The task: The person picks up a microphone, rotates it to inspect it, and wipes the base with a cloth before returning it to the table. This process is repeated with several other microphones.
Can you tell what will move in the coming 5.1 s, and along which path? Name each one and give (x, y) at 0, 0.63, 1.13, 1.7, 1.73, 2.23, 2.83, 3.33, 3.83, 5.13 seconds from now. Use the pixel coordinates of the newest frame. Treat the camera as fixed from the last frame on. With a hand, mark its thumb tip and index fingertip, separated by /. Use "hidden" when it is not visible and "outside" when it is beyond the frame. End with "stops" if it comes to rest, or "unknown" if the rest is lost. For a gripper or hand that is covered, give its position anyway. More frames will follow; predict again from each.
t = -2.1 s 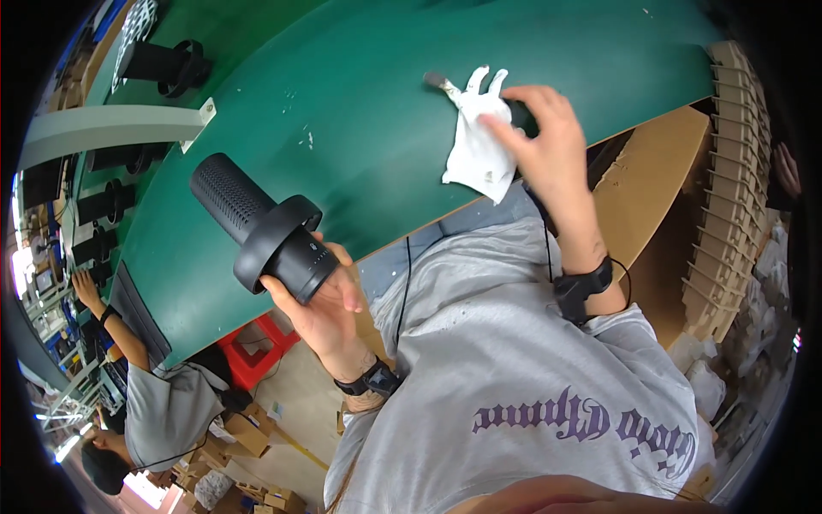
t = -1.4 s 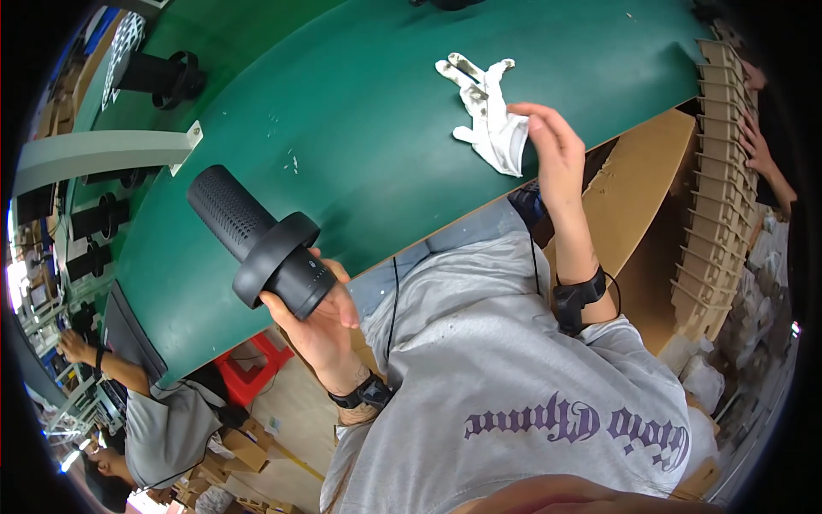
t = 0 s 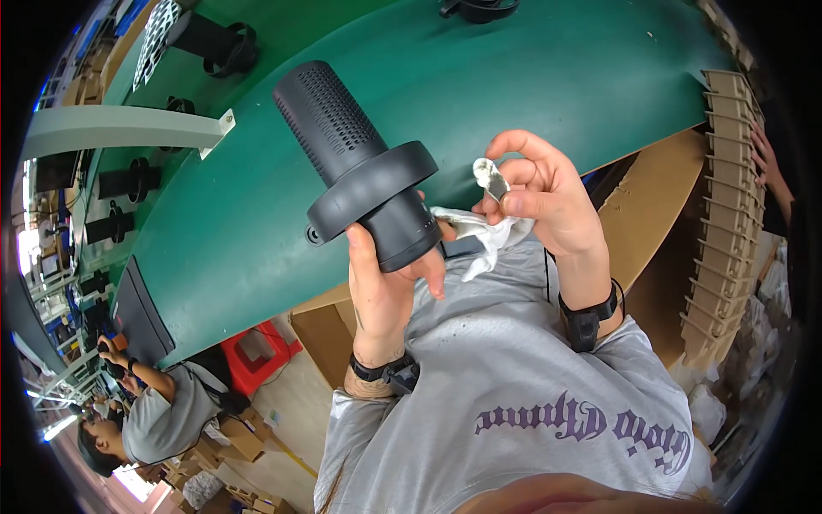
white cloth glove: (488, 225) (451, 216) (457, 240) (447, 260) (444, 261) (477, 307) (532, 253) (505, 218) (403, 110) (190, 292)
black microphone with shock mount: (360, 173) (390, 187) (392, 202) (390, 221) (389, 220) (405, 223) (378, 234) (351, 241) (280, 260) (570, 66)
black microphone with shock mount: (213, 42) (213, 42) hidden hidden hidden hidden hidden hidden hidden (294, 4)
left hand: (326, 225)/(416, 194) (371, 236)/(453, 218) (364, 257)/(453, 231) (366, 273)/(457, 243) (360, 274)/(454, 245) (344, 264)/(433, 227) (320, 290)/(461, 246) (336, 299)/(398, 240) (267, 296)/(383, 245) (257, 273)/(226, 273)
right hand: (501, 201)/(485, 155) (480, 228)/(465, 218) (484, 272)/(452, 256) (487, 285)/(451, 263) (486, 290)/(449, 272) (490, 319)/(470, 326) (542, 262)/(514, 244) (440, 330)/(423, 334) (389, 126)/(371, 107) outside

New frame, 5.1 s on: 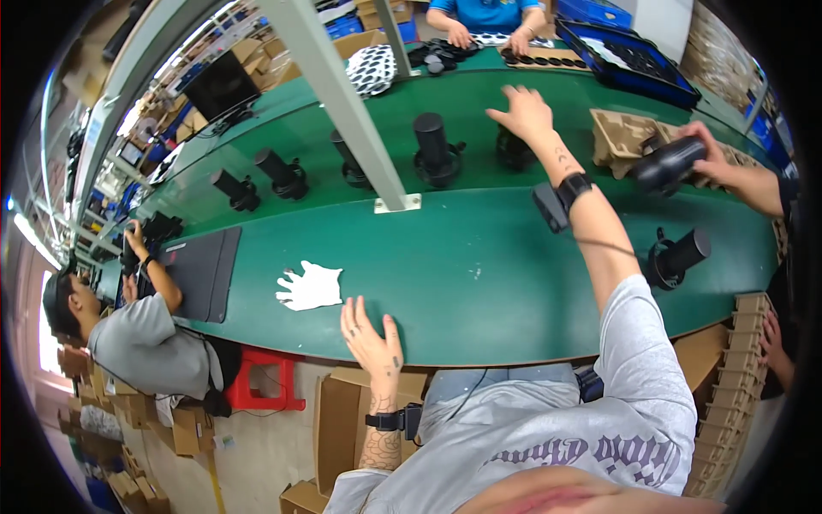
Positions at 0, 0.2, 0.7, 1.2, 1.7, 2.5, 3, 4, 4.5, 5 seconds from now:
black microphone with shock mount: (516, 146) (521, 145) (514, 258) (564, 405) (563, 421) (580, 428) (568, 414) (597, 418) (595, 385) (592, 359)
black microphone with shock mount: (434, 149) (434, 149) (462, 190) (552, 336) (551, 352) (564, 361) (547, 359) (561, 372) (559, 386) (670, 252)
left hand: (386, 316)/(359, 299) (389, 321)/(368, 304) (371, 319)/(360, 305) (531, 384)/(499, 312) (549, 399)/(522, 340) (574, 405)/(557, 374) (550, 405)/(523, 347) (545, 436)/(551, 437) (513, 442)/(535, 446) (536, 406)/(523, 341)
right hand: (503, 107)/(510, 85) (498, 109)/(466, 74) (493, 204)/(498, 158) (601, 338)/(603, 274) (598, 340)/(588, 269) (602, 347)/(579, 275) (605, 339)/(562, 304) (605, 344)/(562, 290) (607, 355)/(558, 298) (675, 300)/(648, 268)

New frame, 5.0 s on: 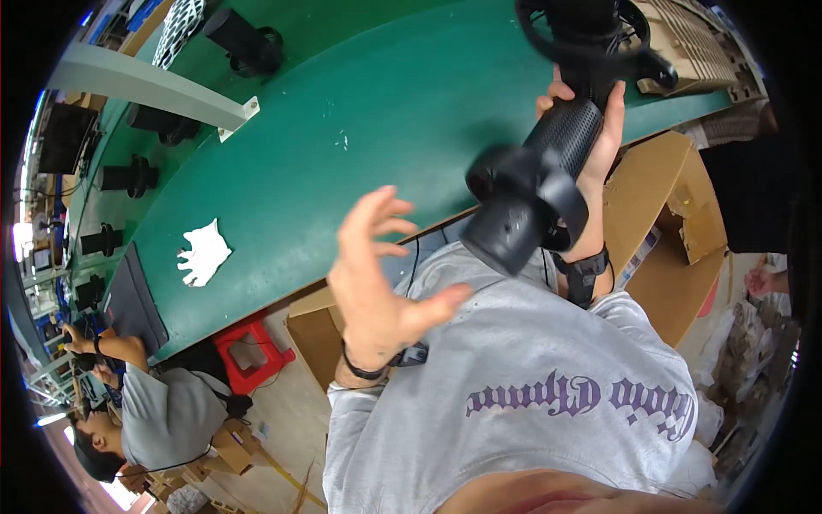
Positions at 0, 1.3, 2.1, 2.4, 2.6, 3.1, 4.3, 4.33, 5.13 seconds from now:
black microphone with shock mount: (534, 188) (528, 200) (534, 217) (570, 125) (608, 79) (603, 60) stops
black microphone with shock mount: (591, 36) (557, 38) (525, 51) (570, 17) outside outside stops
black microphone with shock mount: (244, 42) (244, 42) (244, 42) (244, 42) (244, 42) (244, 42) (269, 93) (268, 97) (537, 275)
black microphone with shock mount: (164, 123) (164, 123) (164, 123) (164, 123) (164, 123) (164, 123) (181, 90) (179, 93) (459, 212)
left hand: (474, 279)/(406, 201) (493, 284)/(546, 288) (508, 311)/(540, 308) (430, 261)/(474, 250) (353, 247)/(371, 214) (324, 229)/(323, 204) (327, 221)/(326, 208) (327, 220)/(325, 207) (460, 285)/(406, 236)
right hand: (621, 93)/(567, 61) (601, 92)/(545, 63) (570, 91)/(529, 75) (629, 46)/(641, 25) outside (605, 13)/(620, 5) (238, 53)/(211, 40) (249, 45)/(224, 28) (537, 149)/(489, 91)

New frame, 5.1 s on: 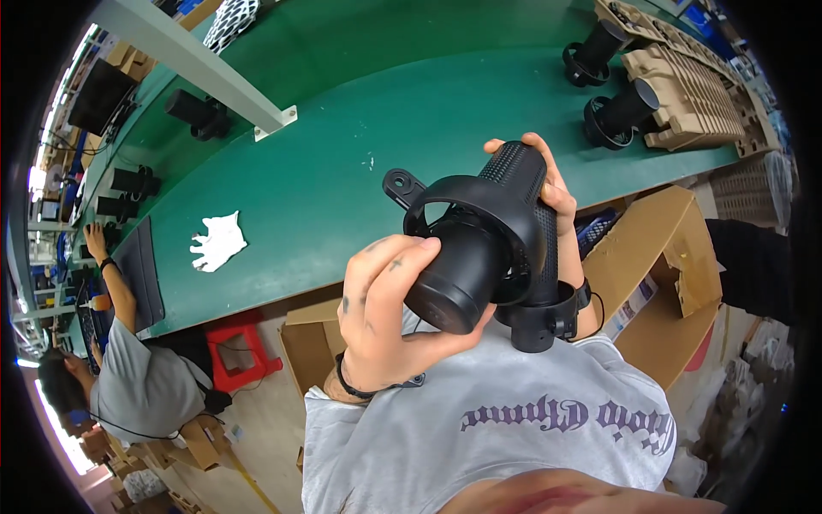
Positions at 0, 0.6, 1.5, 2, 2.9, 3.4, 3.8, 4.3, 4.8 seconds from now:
black microphone with shock mount: (539, 298) (545, 310) (555, 307) (566, 303) (564, 311) (554, 310) (551, 298) (541, 318) (566, 311)
black microphone with shock mount: (477, 235) (495, 242) (493, 252) (481, 321) (491, 328) (490, 330) (491, 298) (507, 240) (517, 247)
left hand: (468, 300)/(433, 241) (485, 323)/(513, 327) (464, 342)/(490, 343) (451, 371)/(449, 345) (457, 378)/(467, 370) (448, 368)/(458, 370) (417, 332)/(437, 317) (500, 326)/(451, 244) (514, 321)/(467, 260)
right hand: (551, 189)/(516, 133) (560, 189)/(509, 125) (550, 185)/(493, 140) (500, 309)/(455, 285) (513, 315)/(467, 290) (513, 311)/(469, 285) (541, 278)/(494, 246) (580, 209)/(549, 157) (569, 201)/(525, 150)

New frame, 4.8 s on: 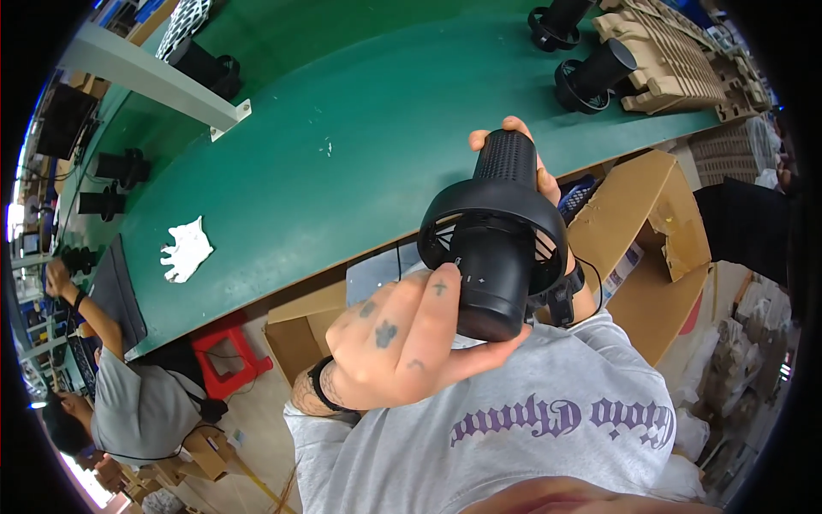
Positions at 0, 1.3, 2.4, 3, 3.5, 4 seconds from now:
black microphone with shock mount: (555, 293) (563, 290) (489, 193) (489, 183) (494, 189) (502, 204)
black microphone with shock mount: (496, 231) (499, 238) (543, 53) (509, 44) (509, 48) (501, 62)
left hand: (498, 312)/(439, 253) (518, 349)/(523, 310) (483, 277)/(437, 202) (467, 265)/(470, 200) (469, 251)/(528, 256) (494, 283)/(509, 284)
right hand: (551, 174)/(499, 120) (545, 167)/(467, 116) (575, 111)/(533, 83) (550, 98)/(505, 88) (551, 96)/(507, 84) (541, 103)/(506, 85)

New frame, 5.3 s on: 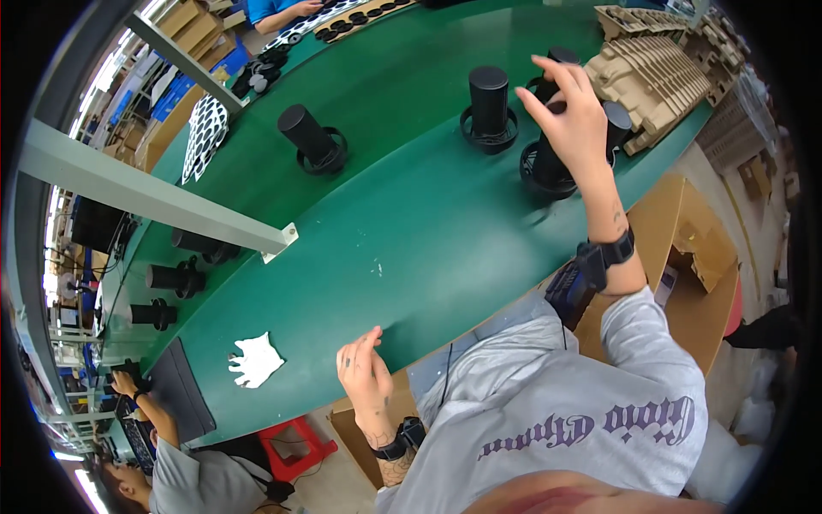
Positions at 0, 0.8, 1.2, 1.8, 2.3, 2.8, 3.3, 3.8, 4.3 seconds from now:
black microphone with shock mount: (550, 164) (594, 238) (616, 241) (544, 182) (531, 179) stops
black microphone with shock mount: (313, 139) (313, 139) (313, 139) (313, 139) (333, 131) (300, 154) (289, 185) (341, 217) (511, 332)
black microphone with shock mount: (205, 244) (205, 244) (205, 244) (205, 244) (205, 244) (205, 244) (226, 236) (260, 199) (433, 293)
left hand: (369, 350)/(375, 327) (461, 329)/(456, 304) (380, 335)/(372, 318) (324, 359)/(315, 349) (325, 358)/(319, 350) (330, 360)/(328, 355) (325, 359)/(325, 356) (320, 359)/(317, 354) (430, 351)/(339, 313)
right hand: (523, 97)/(533, 67) (567, 145)/(577, 159) (620, 130)/(625, 148) (562, 135)/(558, 137) (326, 90)/(334, 60) (265, 144)/(214, 160) (240, 186)/(217, 179) (298, 169)/(296, 131) (501, 242)/(451, 216)

